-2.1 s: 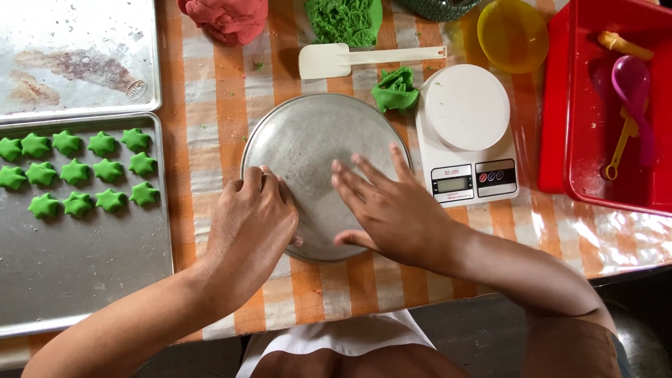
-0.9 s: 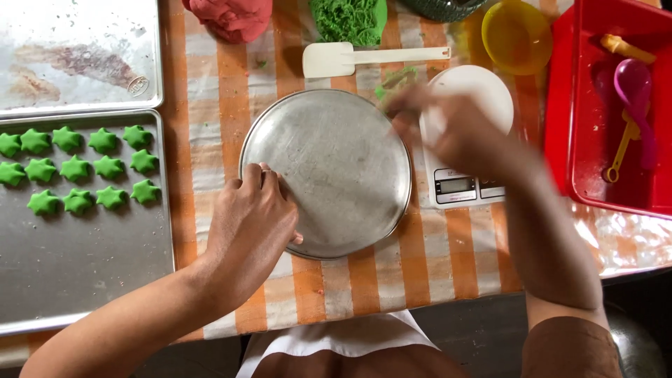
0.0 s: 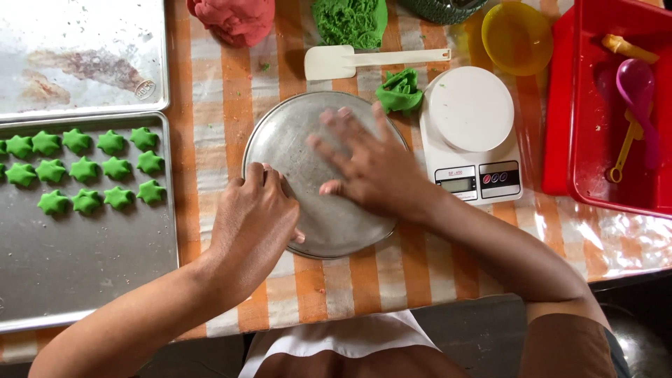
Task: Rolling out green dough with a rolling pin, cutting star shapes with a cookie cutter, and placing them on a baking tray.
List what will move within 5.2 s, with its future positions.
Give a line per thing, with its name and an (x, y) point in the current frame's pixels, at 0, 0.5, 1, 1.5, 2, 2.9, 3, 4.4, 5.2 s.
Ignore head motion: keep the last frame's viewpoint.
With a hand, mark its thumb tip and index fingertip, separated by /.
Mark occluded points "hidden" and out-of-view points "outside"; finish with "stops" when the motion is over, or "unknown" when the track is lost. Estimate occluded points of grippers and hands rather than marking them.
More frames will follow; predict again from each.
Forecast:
left hand: (300, 242)/(267, 204) (288, 230)/(267, 207) (288, 228)/(265, 204) (288, 224)/(267, 203) (300, 243)/(267, 204) (270, 208)/(280, 131) (280, 225)/(278, 130) (255, 200)/(282, 131) (278, 231)/(284, 134)
right hand: (322, 193)/(310, 134) (322, 244)/(315, 173) (329, 248)/(325, 175) (330, 250)/(323, 179) (331, 195)/(338, 129) (325, 295)/(300, 235) (325, 289)/(307, 240) (306, 292)/(286, 224) (314, 241)/(295, 182)

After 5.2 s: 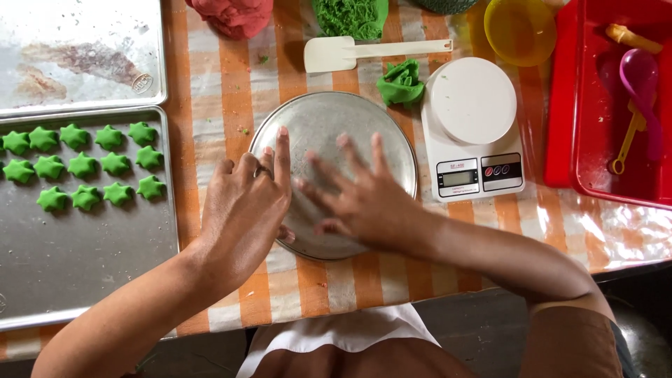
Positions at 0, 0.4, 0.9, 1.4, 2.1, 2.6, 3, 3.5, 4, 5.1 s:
left hand: (278, 227)/(283, 129) (255, 196)/(282, 130) (267, 213)/(282, 129) (270, 206)/(282, 129) (288, 236)/(282, 130) (290, 238)/(281, 131) (281, 226)/(283, 131) (294, 239)/(283, 132) (292, 238)/(282, 131) (271, 209)/(281, 130)
right hand: (314, 237)/(294, 178) (314, 272)/(296, 213) (317, 243)/(318, 182) (314, 252)/(322, 192) (309, 223)/(315, 166) (309, 220)/(319, 156) (308, 231)/(311, 174) (308, 221)/(307, 164) (318, 218)/(324, 153) (329, 270)/(324, 197)

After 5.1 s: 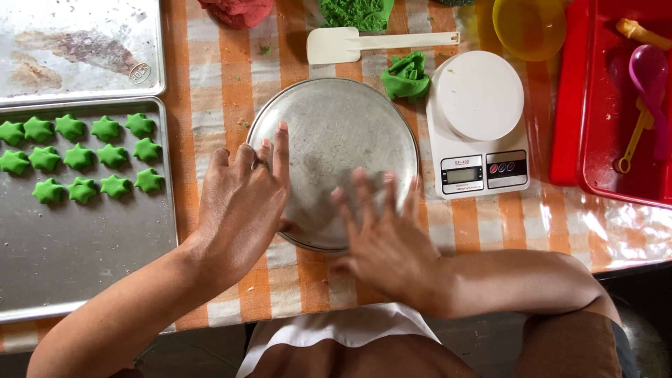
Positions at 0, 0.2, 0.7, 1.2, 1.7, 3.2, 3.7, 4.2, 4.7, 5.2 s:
left hand: (271, 204)/(281, 123) (257, 191)/(282, 123) (289, 229)/(283, 124) (293, 228)/(283, 125) (355, 325)/(376, 214) (272, 207)/(257, 123) (265, 208)/(251, 132) (258, 193)/(251, 126) (264, 211)/(254, 123) (257, 197)/(257, 120)
right hand: (328, 267)/(325, 192) (339, 245)/(373, 172) (326, 294)/(306, 224) (335, 274)/(315, 219) (343, 271)/(325, 223) (323, 264)/(311, 217) (285, 176)/(272, 131) (307, 240)/(278, 199) (335, 178)/(327, 125) (371, 124)/(369, 116)

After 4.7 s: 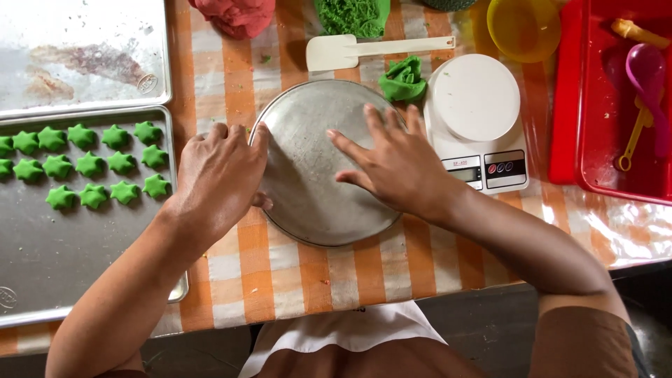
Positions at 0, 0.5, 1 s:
left hand: (267, 214)/(257, 129) (261, 201)/(260, 127) (271, 212)/(257, 125)
right hand: (336, 181)/(327, 130) (369, 128)/(368, 120) (406, 87)/(398, 81)

